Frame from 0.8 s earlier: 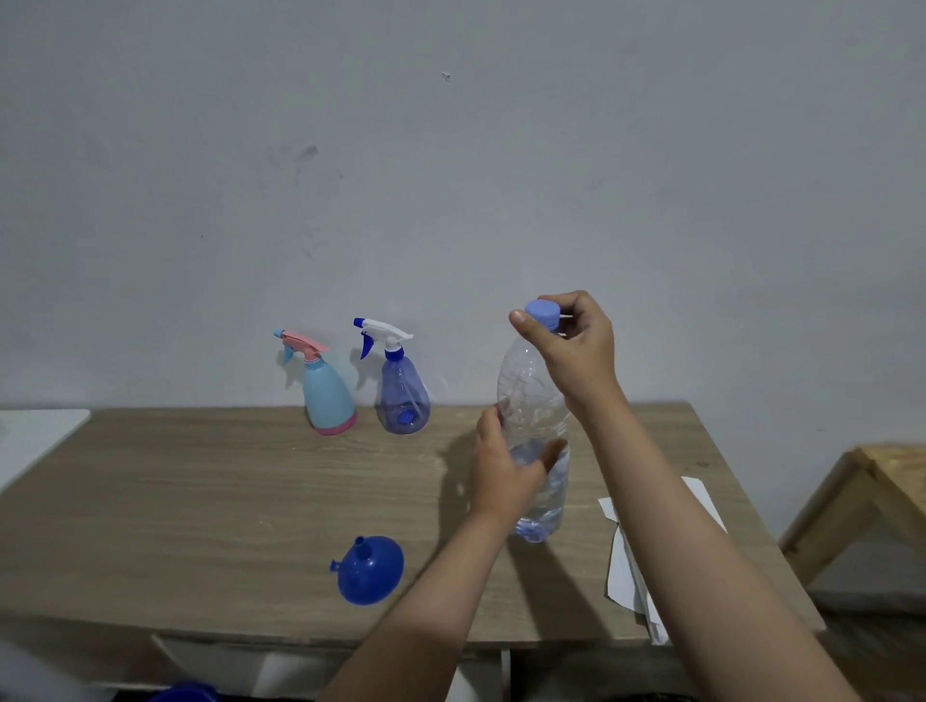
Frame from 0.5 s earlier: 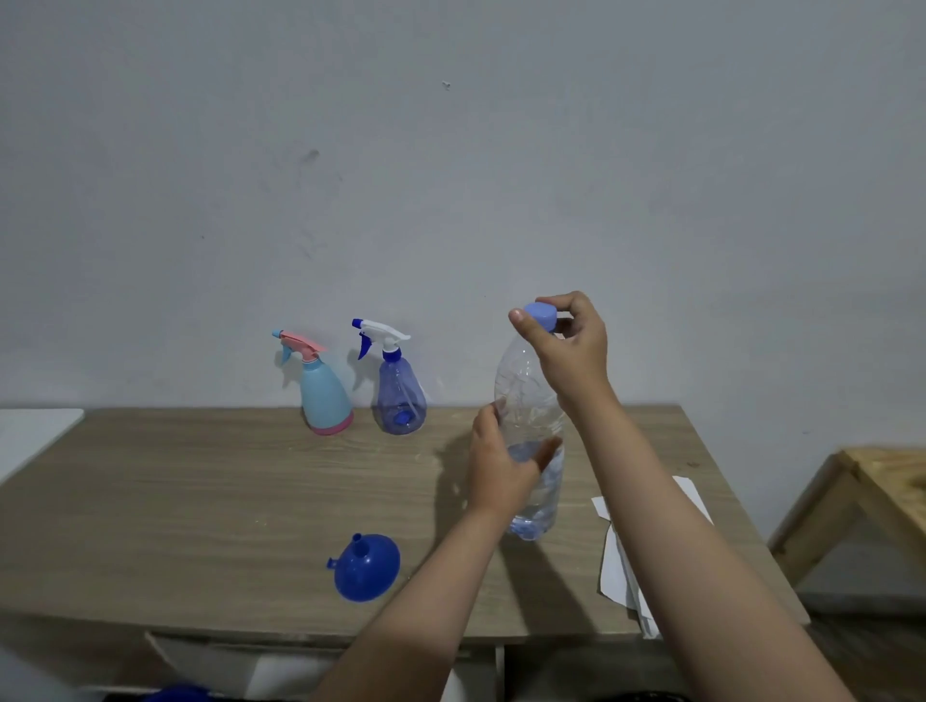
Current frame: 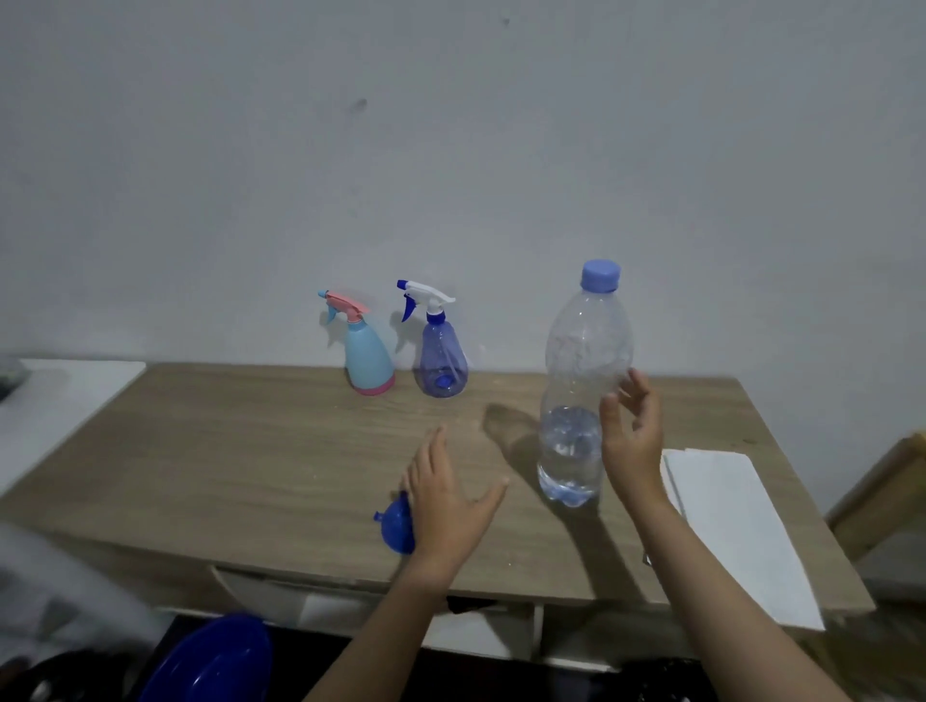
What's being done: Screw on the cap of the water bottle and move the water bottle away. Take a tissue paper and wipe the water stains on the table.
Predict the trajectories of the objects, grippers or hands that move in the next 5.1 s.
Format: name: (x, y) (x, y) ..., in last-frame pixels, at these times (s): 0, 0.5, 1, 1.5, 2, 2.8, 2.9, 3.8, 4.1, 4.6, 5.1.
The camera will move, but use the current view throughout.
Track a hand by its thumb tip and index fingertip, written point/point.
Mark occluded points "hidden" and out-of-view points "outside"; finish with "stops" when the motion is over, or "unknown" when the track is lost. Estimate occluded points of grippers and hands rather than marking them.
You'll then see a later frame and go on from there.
clear water bottle with blue cap: (583, 388) (591, 378) (610, 322) (608, 290) (593, 306) stops
blue plastic funnel: (396, 524) (417, 508) (508, 391) (519, 376) (511, 381) stops
white tissue sheet: (738, 528) (738, 528) (738, 528) (738, 528) (738, 528) (736, 522) (738, 523) (817, 438) (675, 411) (342, 431) (205, 496)
left hand: (507, 479)/(441, 427) (434, 519)/(403, 485) (524, 400)/(499, 380) (531, 385)/(508, 368) (570, 406)/(539, 381) (691, 506)/(711, 518) (684, 502)/(712, 517) (771, 392)/(791, 397) (632, 374)/(647, 375) (274, 416)/(287, 411) (129, 487)/(148, 490)
right hand: (601, 393)/(621, 378) (538, 468)/(588, 434) (554, 402)/(599, 381) (565, 370)/(606, 349) (606, 444)/(620, 432) (722, 579)/(719, 587) (734, 571)/(728, 579) (902, 470)/(888, 477) (721, 453)/(715, 463) (324, 481)/(315, 472) (162, 551)/(164, 537)

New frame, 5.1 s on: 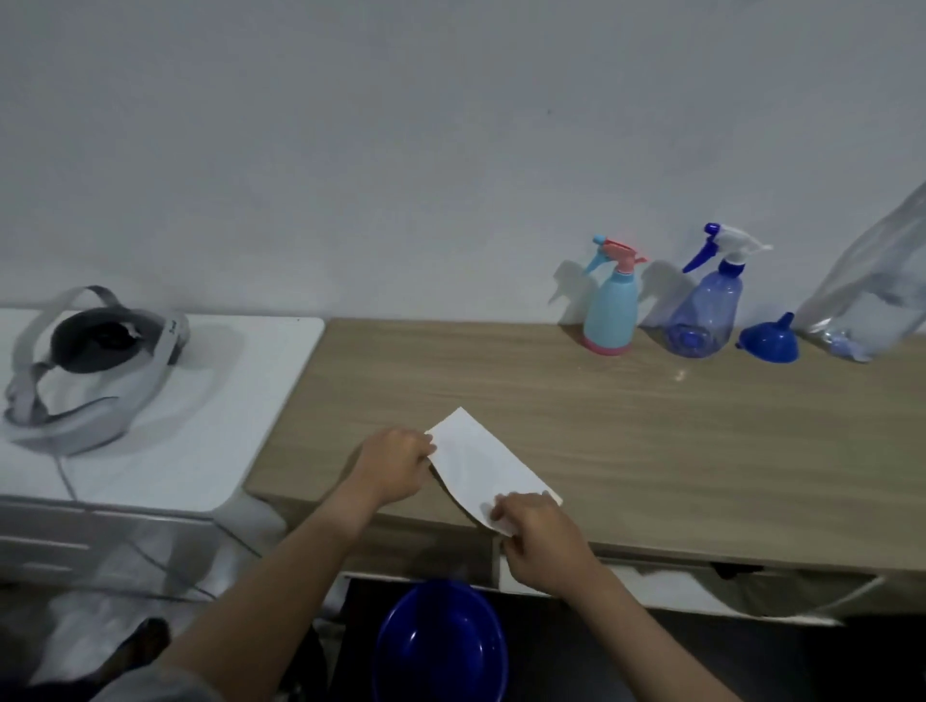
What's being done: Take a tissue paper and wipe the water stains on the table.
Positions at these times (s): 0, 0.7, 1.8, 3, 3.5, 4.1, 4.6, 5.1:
white tissue sheet: (485, 466) (476, 442) (694, 409) outside (845, 500) (630, 479) (570, 514) outside
left hand: (421, 459)/(424, 461) (457, 460)/(469, 427) (665, 433)/(665, 402) (895, 480)/(897, 452) (807, 512)/(817, 483) (607, 503)/(613, 467) (539, 549)/(547, 514) (885, 638)/(885, 628)
right hand: (508, 530)/(493, 514) (470, 478)/(479, 440) (703, 446)/(684, 410) outside/(922, 467) (832, 538)/(839, 499) (634, 518)/(629, 475) (591, 560)/(570, 536) outside

